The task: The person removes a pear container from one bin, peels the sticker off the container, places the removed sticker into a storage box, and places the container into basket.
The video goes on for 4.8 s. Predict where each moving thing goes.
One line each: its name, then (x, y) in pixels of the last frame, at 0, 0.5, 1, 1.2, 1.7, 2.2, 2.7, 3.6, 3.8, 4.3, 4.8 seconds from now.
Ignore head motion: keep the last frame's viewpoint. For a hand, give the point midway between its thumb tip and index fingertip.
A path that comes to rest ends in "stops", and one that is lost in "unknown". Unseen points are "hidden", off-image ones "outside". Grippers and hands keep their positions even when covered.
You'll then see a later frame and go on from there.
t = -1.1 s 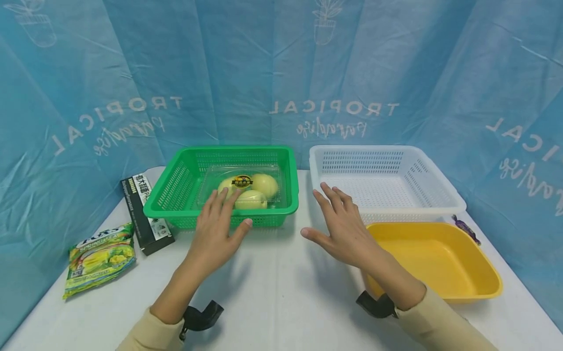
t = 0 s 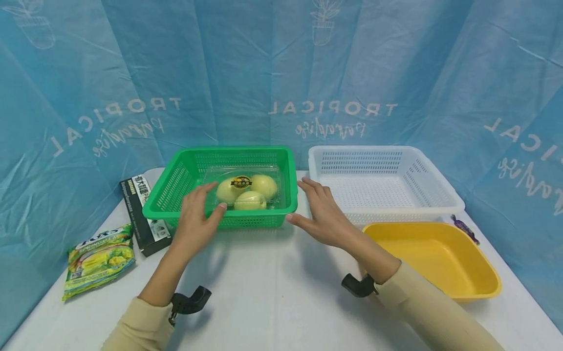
left hand: (216, 193) (211, 188) (205, 183) (204, 181) (199, 177) (201, 178) (201, 178) (206, 181) stops

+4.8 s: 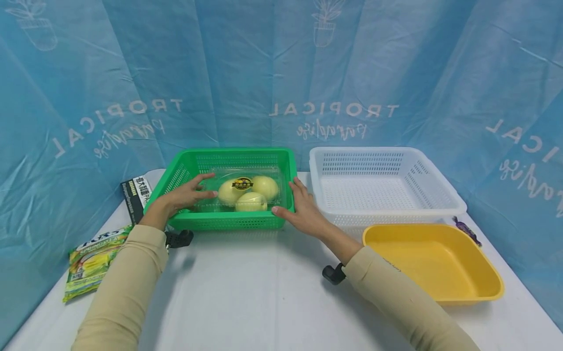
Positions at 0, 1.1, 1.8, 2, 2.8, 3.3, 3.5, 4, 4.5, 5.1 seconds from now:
clear plastic container of pears: (241, 189) (240, 187) (242, 185) (242, 184) (242, 182) (231, 177) (226, 171) (215, 165) (219, 173) (230, 198)
black and gold sticker: (242, 183) (243, 180) (246, 177) (247, 176) (248, 175) (233, 163) (227, 158) (214, 149) (216, 158) (228, 182)
left hand: (211, 183) (209, 178) (211, 171) (211, 168) (210, 164) (191, 153) (183, 149) (165, 145) (159, 156) (167, 181)

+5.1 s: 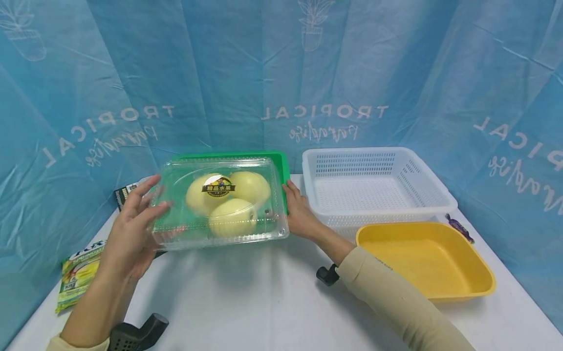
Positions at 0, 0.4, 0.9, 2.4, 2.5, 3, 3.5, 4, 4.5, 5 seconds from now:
clear plastic container of pears: (221, 202) (228, 224) (237, 252) (252, 294) (254, 293) (261, 289) (265, 289) (269, 290) stops
black and gold sticker: (218, 186) (224, 207) (234, 236) (252, 278) (253, 278) (259, 274) (264, 274) (267, 275) stops
left hand: (158, 187) (162, 207) (171, 233) (198, 272) (200, 273) (208, 272) (215, 275) (219, 275) stops

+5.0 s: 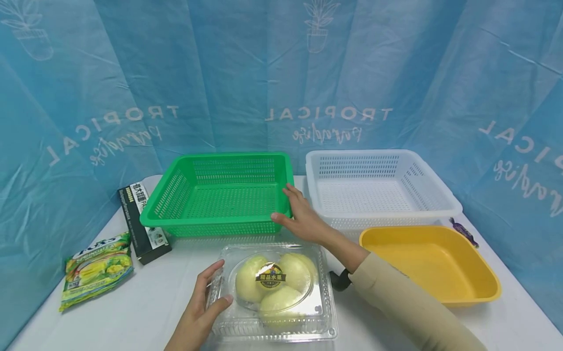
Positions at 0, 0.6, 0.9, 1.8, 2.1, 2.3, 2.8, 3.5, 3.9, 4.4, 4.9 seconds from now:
right hand: (272, 199) (277, 211) (275, 222) (264, 261) (263, 267) (265, 269) (265, 272) (266, 273) (266, 273) (267, 272) (268, 277)

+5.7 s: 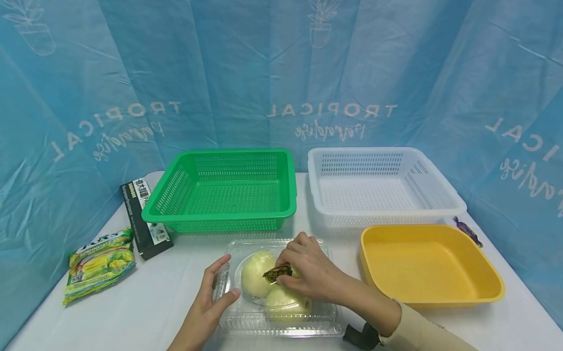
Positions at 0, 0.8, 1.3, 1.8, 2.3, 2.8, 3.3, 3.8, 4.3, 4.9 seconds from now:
black and gold sticker: (277, 273) (279, 269) (294, 256) (322, 242) (350, 237) (377, 240) (391, 247) (396, 252) (401, 257) (402, 264)
right hand: (272, 274) (274, 271) (287, 260) (313, 247) (342, 242) (367, 244) (383, 251) (388, 257) (391, 260) (393, 266)

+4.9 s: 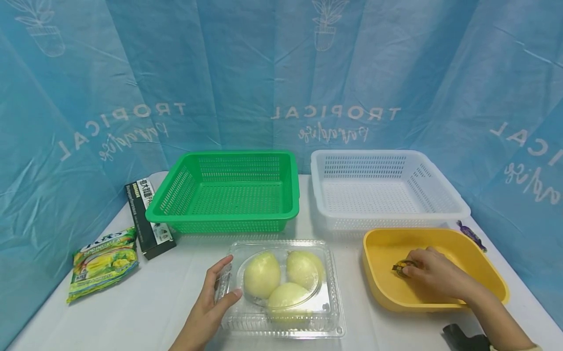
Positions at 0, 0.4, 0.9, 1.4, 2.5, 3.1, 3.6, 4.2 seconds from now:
right hand: (396, 269) (397, 271) (395, 270) (394, 269) (391, 268) (395, 262) (408, 248) (426, 226)

